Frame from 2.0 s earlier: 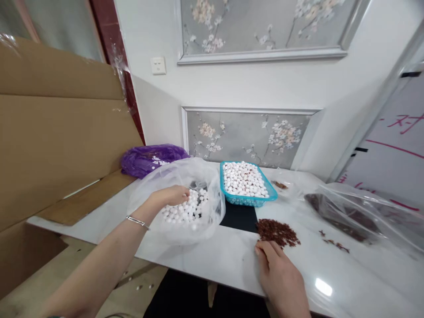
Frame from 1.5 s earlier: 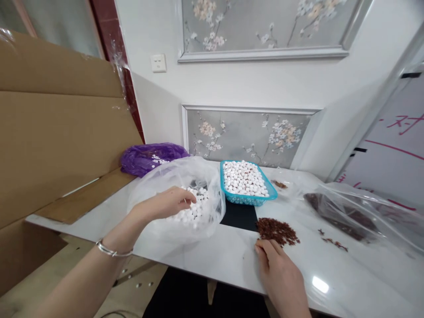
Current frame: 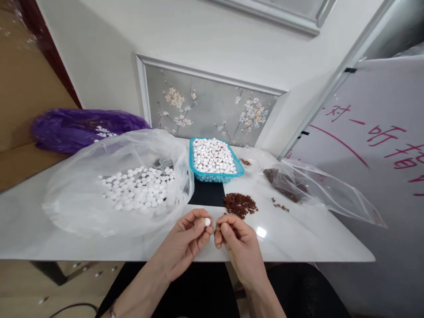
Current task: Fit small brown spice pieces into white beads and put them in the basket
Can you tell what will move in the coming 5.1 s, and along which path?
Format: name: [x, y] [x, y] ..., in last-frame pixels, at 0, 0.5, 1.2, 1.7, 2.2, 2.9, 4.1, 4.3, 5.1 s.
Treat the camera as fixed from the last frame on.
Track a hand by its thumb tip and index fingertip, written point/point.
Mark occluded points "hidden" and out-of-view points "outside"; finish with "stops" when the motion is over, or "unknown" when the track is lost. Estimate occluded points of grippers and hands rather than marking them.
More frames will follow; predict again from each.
white bead: [207, 222] [211, 226] [210, 225] [210, 226] [209, 225] [215, 232] [216, 233] [218, 235] [214, 223]
small brown spice piece: [216, 223] [216, 226] [215, 227] [214, 226] hidden hidden [215, 239] [217, 240] [212, 225]
left hand: [206, 222]/[207, 218] [209, 224]/[211, 222] [210, 222]/[210, 227] [209, 223]/[211, 229] [209, 222]/[210, 228] [216, 232]/[214, 221] [217, 230]/[215, 224] [220, 234]/[217, 229] [215, 222]/[217, 222]
right hand: [224, 223]/[218, 225] [222, 227]/[220, 230] [222, 227]/[220, 239] [219, 226]/[218, 237] [214, 223]/[216, 228] [217, 233]/[211, 231] [219, 237]/[210, 231] [221, 238]/[211, 235] [236, 219]/[230, 212]

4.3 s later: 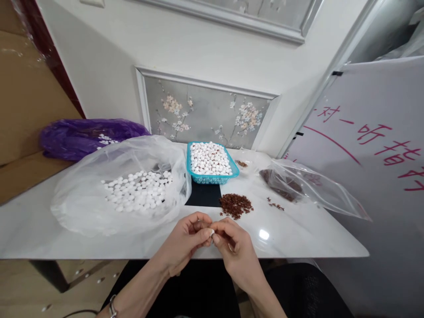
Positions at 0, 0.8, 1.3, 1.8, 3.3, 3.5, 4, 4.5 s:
white bead: [212, 232] [208, 222] hidden hidden hidden hidden hidden hidden
small brown spice piece: [211, 237] [206, 223] hidden hidden hidden hidden hidden hidden
left hand: [214, 231]/[212, 227] [209, 220]/[211, 221] [209, 160]/[210, 154] [157, 199]/[165, 197] [203, 222]/[204, 226] [203, 223]/[204, 226] [205, 225]/[205, 228] [203, 222]/[203, 227]
right hand: [215, 236]/[206, 233] [231, 219]/[226, 212] [234, 218]/[228, 221] [235, 218]/[234, 221] [214, 226]/[212, 235] [213, 225]/[211, 236] [213, 225]/[211, 237] [209, 225]/[206, 229]

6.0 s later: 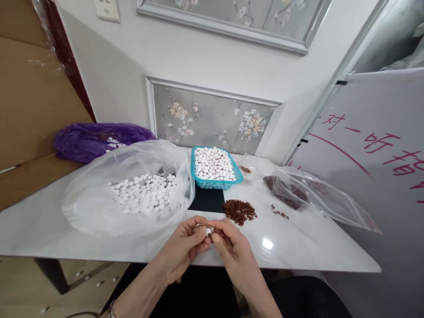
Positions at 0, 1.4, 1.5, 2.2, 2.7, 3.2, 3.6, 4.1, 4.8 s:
small brown spice piece: hidden hidden hidden [231, 220] [213, 230] [212, 229] [212, 229] [212, 233] [212, 238]
right hand: [216, 235]/[207, 227] [229, 223]/[224, 226] [230, 222]/[225, 225] [236, 220]/[232, 220] [219, 231]/[217, 237] [216, 228]/[216, 237] [216, 229]/[216, 238] [214, 228]/[216, 234] [217, 238]/[205, 231]

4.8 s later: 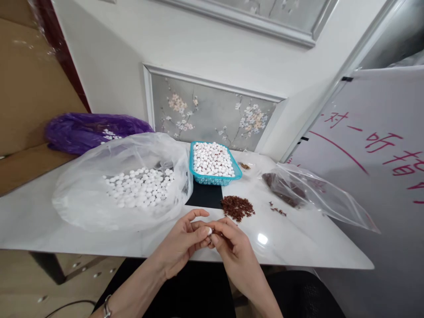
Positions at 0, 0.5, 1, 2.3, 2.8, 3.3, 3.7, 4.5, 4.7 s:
white bead: [209, 231] [208, 230] [207, 229] [208, 215] hidden hidden hidden hidden hidden
small brown spice piece: [209, 235] [208, 234] [207, 233] [206, 216] hidden hidden hidden hidden hidden
white bead: hidden hidden hidden hidden hidden hidden hidden [199, 220] [210, 229]
left hand: [210, 227]/[207, 217] [213, 233]/[210, 217] [209, 225]/[208, 218] [208, 212]/[211, 214] [211, 152]/[208, 151] [148, 192]/[156, 189] [143, 196]/[152, 199] [192, 214]/[195, 208] [210, 232]/[214, 227]
right hand: [213, 234]/[202, 227] [214, 237]/[204, 236] [215, 236]/[203, 225] [238, 221]/[233, 224] [237, 223]/[232, 225] [241, 226]/[239, 220] [236, 228]/[236, 229] [237, 228]/[231, 223] [238, 229]/[233, 226]

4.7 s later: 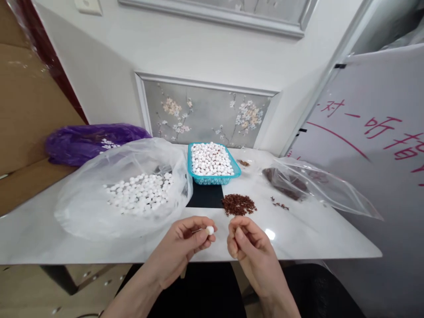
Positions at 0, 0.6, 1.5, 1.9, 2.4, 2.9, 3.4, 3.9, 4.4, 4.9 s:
white bead: [210, 230] [211, 231] [211, 232] [210, 231] [208, 230] [210, 230] [213, 231] [211, 213] hidden hidden
small brown spice piece: [237, 227] [218, 237] [214, 233] [214, 233] [212, 233] [210, 234] [211, 224] [212, 216] hidden hidden
left hand: [210, 233]/[214, 228] [209, 229]/[212, 227] [210, 231]/[211, 231] [210, 231]/[210, 232] [209, 229]/[208, 230] [210, 227]/[209, 220] [214, 230]/[209, 220] [210, 212]/[210, 209] [202, 162]/[203, 158] [142, 201]/[142, 204]
right hand: [238, 228]/[233, 225] [220, 240]/[222, 237] [219, 236]/[217, 244] [219, 235]/[216, 244] [217, 232]/[213, 242] [216, 235]/[204, 222] [216, 235]/[205, 229] [227, 231]/[221, 216] [230, 230]/[225, 224] [228, 231]/[222, 228]

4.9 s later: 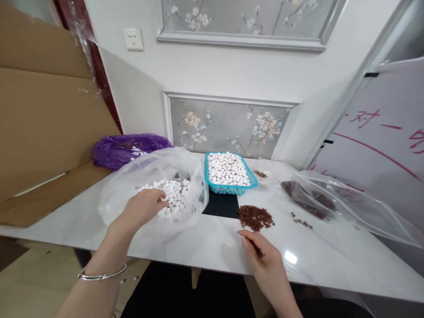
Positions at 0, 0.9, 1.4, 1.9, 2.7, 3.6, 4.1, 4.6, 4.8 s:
small brown spice piece: hidden hidden [237, 235] [230, 234] [228, 233] [227, 235] hidden hidden hidden
left hand: [165, 202]/[165, 205] [228, 229]/[230, 228] [224, 227]/[226, 226] [223, 227]/[226, 231] [225, 228]/[224, 237] [225, 227]/[229, 232] [230, 234]/[226, 225] [230, 234]/[227, 229] [230, 234]/[228, 230]
right hand: [244, 240]/[238, 236] [263, 227]/[258, 227] [240, 235]/[239, 239] [235, 235]/[232, 239] [233, 235]/[232, 245] [232, 233]/[226, 228] [231, 237]/[220, 232] stops

